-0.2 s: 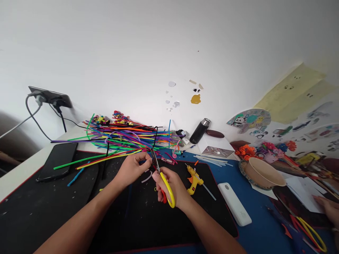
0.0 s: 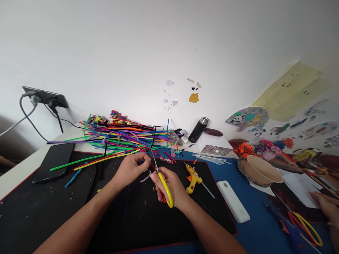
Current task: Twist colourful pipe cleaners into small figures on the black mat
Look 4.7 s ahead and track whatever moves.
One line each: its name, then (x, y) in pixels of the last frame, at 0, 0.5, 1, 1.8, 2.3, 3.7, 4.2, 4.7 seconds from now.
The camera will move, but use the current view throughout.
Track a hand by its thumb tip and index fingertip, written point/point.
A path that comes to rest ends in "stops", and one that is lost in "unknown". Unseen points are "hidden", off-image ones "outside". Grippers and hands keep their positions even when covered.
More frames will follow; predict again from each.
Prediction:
red and yellow handled scissors: (160, 179) (163, 184) (166, 190) (177, 171) (174, 163) (170, 166) stops
long dark blue pipe cleaner: (128, 193) (127, 197) (121, 182) (112, 163) stops
left hand: (150, 160)/(148, 167) (152, 166)/(151, 171) (156, 170)/(154, 175) (156, 152)/(157, 151) (162, 165)/(163, 167) (151, 174)/(150, 175) (151, 169)/(150, 172) (150, 170)/(147, 175)
right hand: (148, 175)/(153, 179) (151, 181)/(155, 184) (156, 189)/(158, 191) (172, 174)/(175, 169) (173, 164)/(173, 159) (158, 173)/(156, 173) (158, 168)/(156, 171) (156, 171)/(155, 174)

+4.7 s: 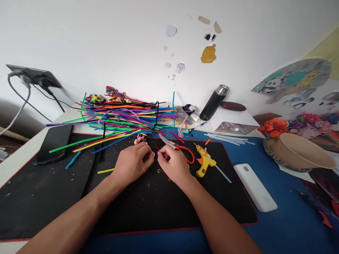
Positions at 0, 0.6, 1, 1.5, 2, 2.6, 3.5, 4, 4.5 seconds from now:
left hand: (151, 153)/(149, 157) (154, 156)/(153, 160) (162, 157)/(159, 164) (161, 157)/(157, 161) (160, 157)/(158, 160) (157, 156)/(153, 159) (159, 154)/(155, 159) (160, 157)/(159, 159) (156, 158)/(158, 160)
right hand: (160, 154)/(159, 157) (162, 156)/(162, 159) (165, 155)/(166, 160) (163, 156)/(161, 156) (163, 156)/(159, 156) (162, 157)/(156, 155) (161, 156)/(158, 156) (162, 153)/(162, 159) (160, 156)/(160, 161)

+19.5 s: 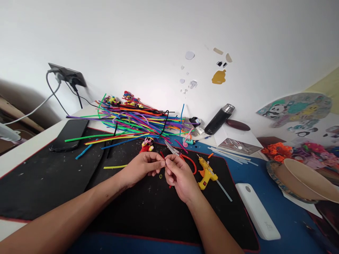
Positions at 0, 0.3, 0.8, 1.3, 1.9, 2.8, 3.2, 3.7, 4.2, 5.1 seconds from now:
left hand: (168, 163)/(163, 169) (168, 163)/(163, 170) (168, 162)/(163, 168) (167, 159)/(162, 165) (166, 156)/(159, 167) (165, 160)/(161, 165) (165, 160)/(161, 165) (165, 161)/(160, 166) (166, 161)/(161, 166) (162, 172)/(163, 173)

